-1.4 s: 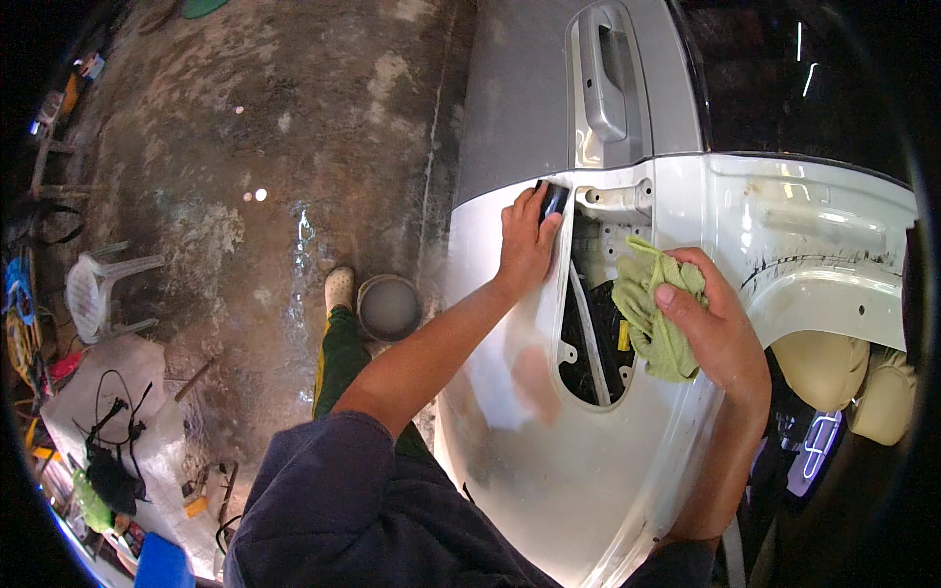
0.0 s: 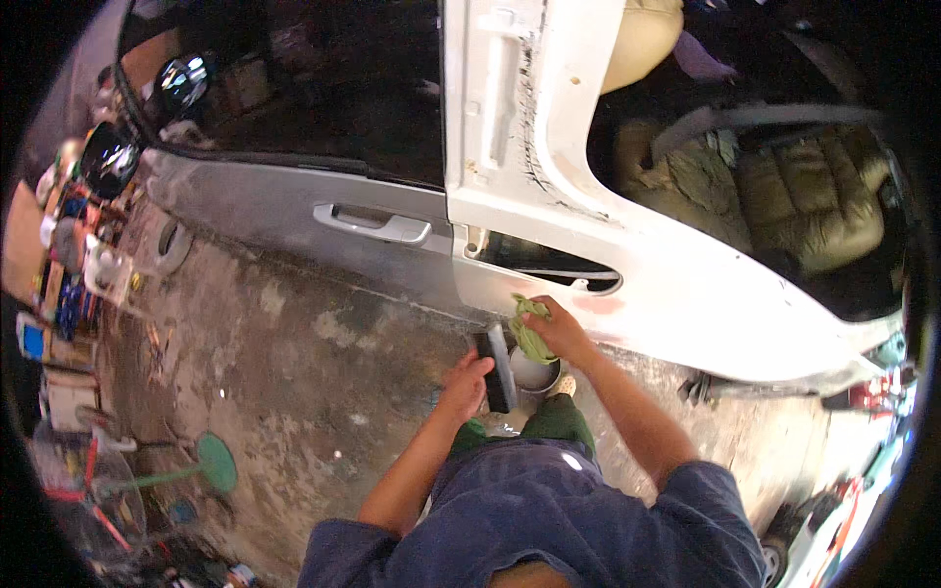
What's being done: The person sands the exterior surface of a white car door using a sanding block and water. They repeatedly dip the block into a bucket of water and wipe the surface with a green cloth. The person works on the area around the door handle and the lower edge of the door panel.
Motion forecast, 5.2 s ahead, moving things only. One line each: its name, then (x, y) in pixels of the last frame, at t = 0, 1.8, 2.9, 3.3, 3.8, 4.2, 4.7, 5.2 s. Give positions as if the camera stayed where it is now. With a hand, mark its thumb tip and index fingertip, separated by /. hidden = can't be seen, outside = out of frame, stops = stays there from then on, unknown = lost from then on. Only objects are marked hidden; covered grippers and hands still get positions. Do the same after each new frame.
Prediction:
black sanding block: (497, 369) (495, 393) (515, 332) (526, 295) (534, 299) (501, 296) (508, 299) (531, 296)
green cloth: (531, 328) (472, 358) (487, 307) (422, 323) (389, 323) stops
left hand: (490, 361)/(492, 344) (474, 366)/(471, 343) (486, 310)/(504, 290) (415, 308)/(429, 314) (389, 321)/(397, 317) stops
right hand: (524, 317)/(528, 309) (489, 387)/(518, 380) (503, 331)/(530, 330) (507, 297)/(538, 291) (509, 297)/(539, 291) (502, 298)/(532, 288) (499, 295)/(530, 287) (510, 295)/(541, 289)

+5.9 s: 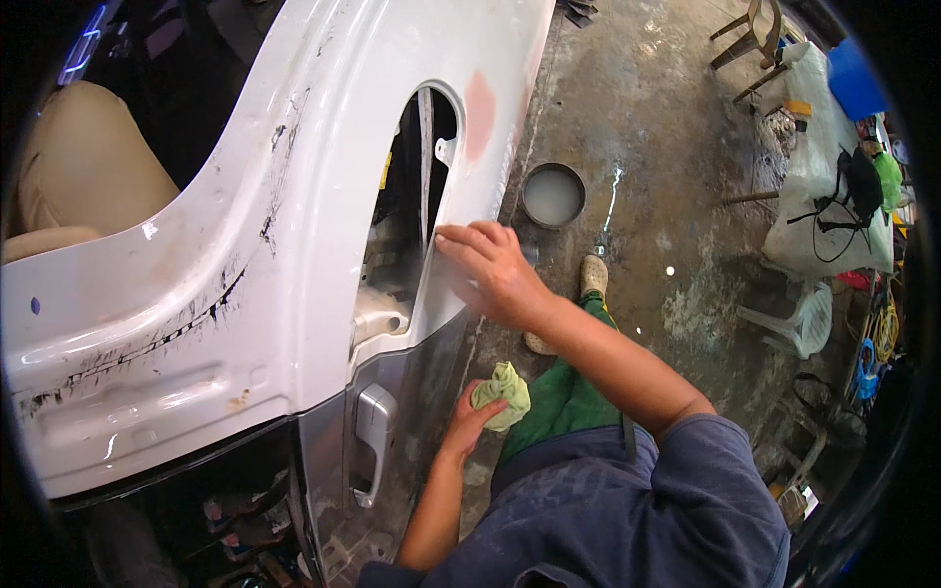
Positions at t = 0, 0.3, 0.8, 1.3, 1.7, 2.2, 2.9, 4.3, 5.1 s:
black sanding block: (459, 273) (458, 272) (463, 261) (461, 223) (522, 251) (570, 252) (646, 213) (645, 212) (623, 240)
green cloth: (503, 395) (504, 395) (506, 394) (509, 393) (487, 359) (457, 257) (501, 161) (561, 204) (566, 212)
left hand: (504, 402)/(498, 388) (505, 401)/(498, 387) (509, 400)/(502, 386) (511, 400)/(504, 384) (489, 372)/(477, 355) (478, 277)/(479, 263) (520, 175)/(517, 171) (562, 206)/(557, 199) (576, 221)/(563, 207)
right hand: (456, 284)/(442, 243) (459, 275)/(441, 233) (457, 272)/(444, 229) (461, 259)/(448, 217) (513, 279)/(523, 232) (569, 271)/(575, 234) (652, 189)/(638, 199) (642, 202)/(641, 192) (622, 222)/(618, 215)

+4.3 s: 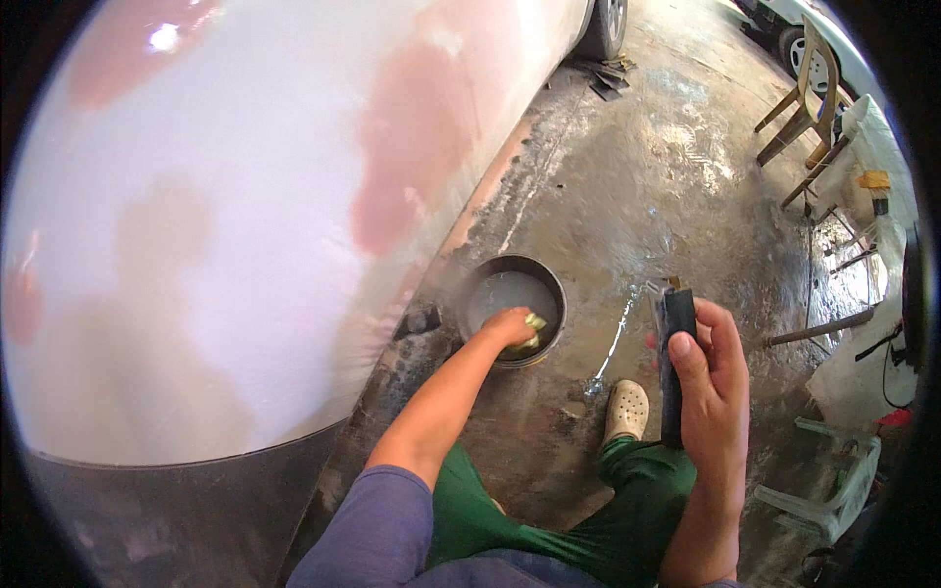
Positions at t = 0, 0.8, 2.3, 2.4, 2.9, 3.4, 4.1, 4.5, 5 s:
black sanding block: (676, 360) (607, 421) (521, 311) (507, 317) (552, 303) (529, 335) stops
green cloth: (526, 329) (529, 342) (503, 353) (505, 360) hidden hidden hidden hidden hidden
left hand: (527, 332)/(524, 321) (541, 359)/(527, 333) (518, 366)/(493, 335) (511, 368)/(500, 345) (555, 388)/(550, 371) (562, 385)/(555, 380) (567, 396)/(558, 385) stops
right hand: (674, 333)/(673, 308) (612, 383)/(608, 362) (512, 314)/(509, 302) (511, 322)/(507, 312) (555, 302)/(553, 290) (531, 340)/(532, 328) stops

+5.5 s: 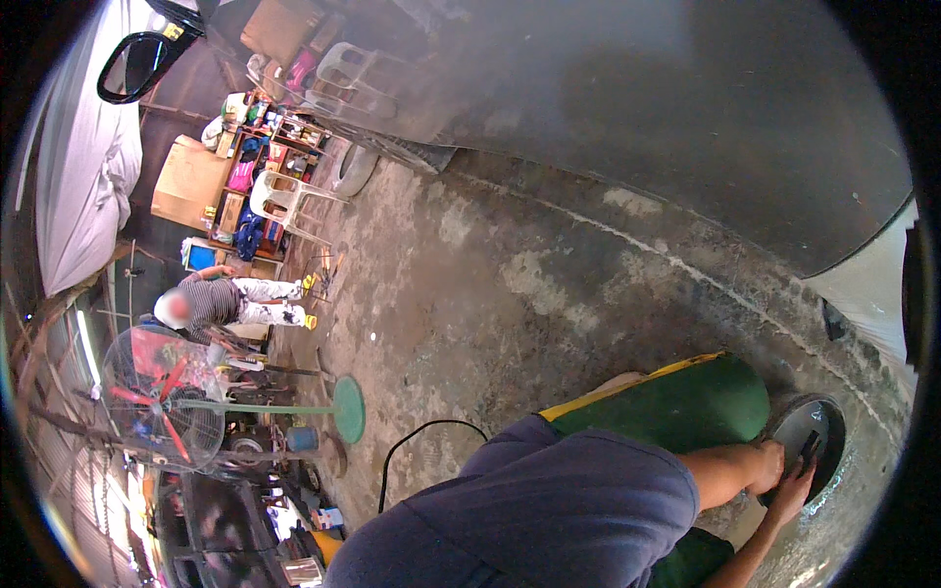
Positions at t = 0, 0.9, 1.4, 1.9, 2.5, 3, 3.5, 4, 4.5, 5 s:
black sanding block: (807, 451) (817, 450) (819, 447) (822, 443) (822, 445) (821, 443) (821, 444) (833, 453) (847, 482) (841, 495)
green cloth: hidden (750, 442) hidden hidden (871, 314) (896, 353) (855, 310) (797, 416) (867, 439) hidden
left hand: (751, 487)/(759, 480) (752, 477)/(768, 453) unknown
right hand: (803, 459)/(816, 455) (807, 456)/(819, 457) (810, 446)/(822, 445) (809, 448)/(814, 451) (810, 449)/(811, 455) (809, 449)/(812, 453) (809, 452)/(811, 455) (828, 459)/(832, 454) (853, 491)/(851, 481) (855, 499)/(850, 489)

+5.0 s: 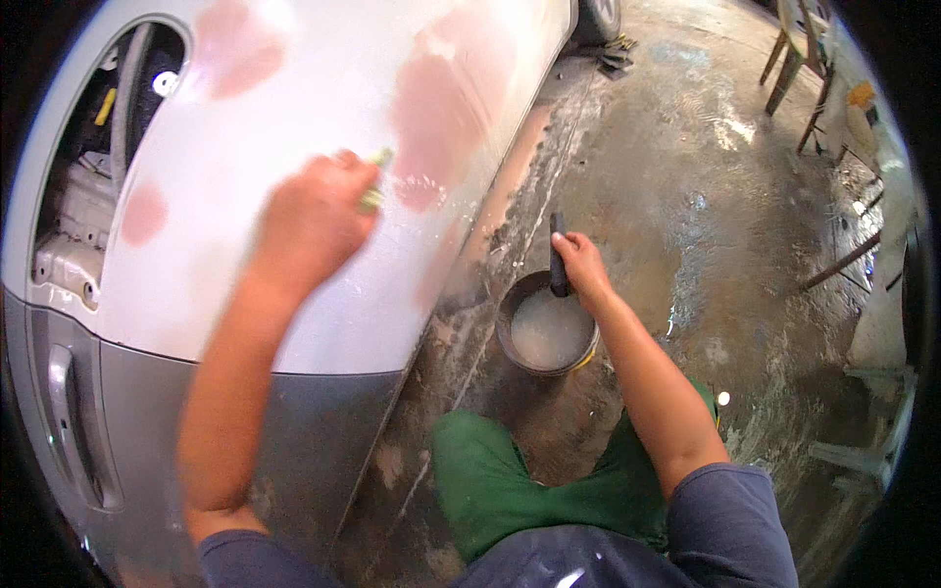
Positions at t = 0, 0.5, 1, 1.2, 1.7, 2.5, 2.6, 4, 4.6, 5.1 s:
black sanding block: (559, 254) (486, 285) (460, 209) (395, 313) (416, 276) (421, 278) (436, 255) (459, 202) (436, 247) (427, 278)
green cloth: (368, 182) (281, 150) (331, 211) (328, 219) (331, 219) (326, 209) (329, 207) (337, 209) stops
left hand: (367, 208)/(368, 192) (298, 187)/(299, 149) (323, 242)/(339, 210) (314, 245)/(334, 212) (313, 244)/(333, 211) (305, 224)/(324, 198) (305, 221)/(327, 197) (318, 233)/(333, 209) stops
right hand: (550, 236)/(558, 239) (475, 263)/(487, 260) (451, 218)/(464, 206) (394, 315)/(411, 292) (413, 284)/(431, 264) (421, 280)/(436, 261) (430, 264)/(445, 247) (455, 211)/(468, 197) (430, 259)/(445, 240) (421, 289)/(439, 271)

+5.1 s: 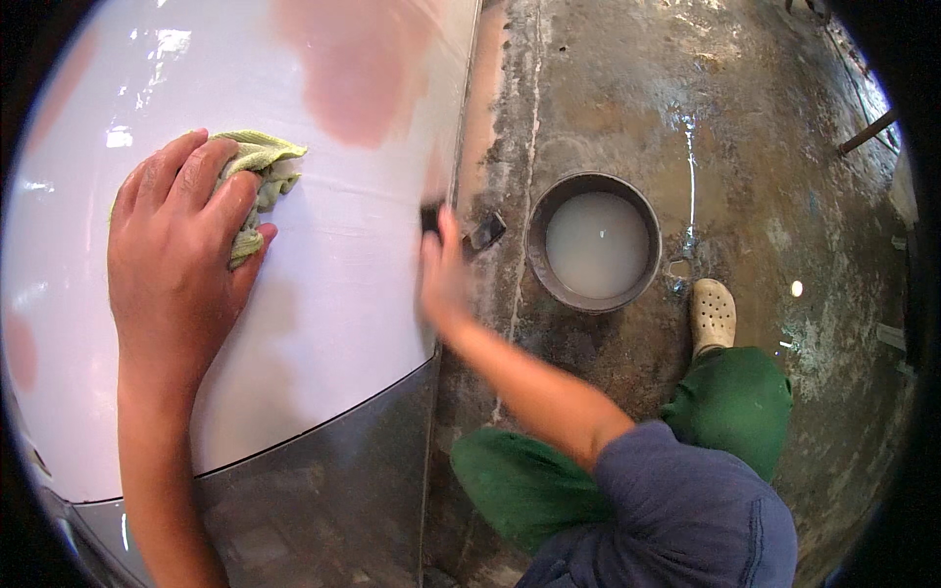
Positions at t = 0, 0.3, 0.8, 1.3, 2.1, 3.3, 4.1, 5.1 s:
black sanding block: (432, 223) (452, 143) (451, 170) (453, 159) (437, 286) (452, 145) (414, 233) (430, 170)
green cloth: (247, 185) (248, 181) (248, 183) (250, 181) (252, 186) (249, 186) (238, 201) (220, 204)
left hand: (236, 231)/(235, 183) (234, 225)/(232, 176) (234, 227)/(232, 174) (233, 225)/(233, 172) (239, 228)/(240, 182) (234, 227)/(230, 188) (218, 232)/(231, 192) (221, 235)/(238, 207)
right hand: (429, 239)/(445, 210) (452, 150)/(463, 134) (449, 179)/(457, 163) (450, 169)/(461, 151) (432, 297)/(447, 267) (450, 161)/(460, 143) (413, 257)/(430, 221) (425, 189)/(442, 160)

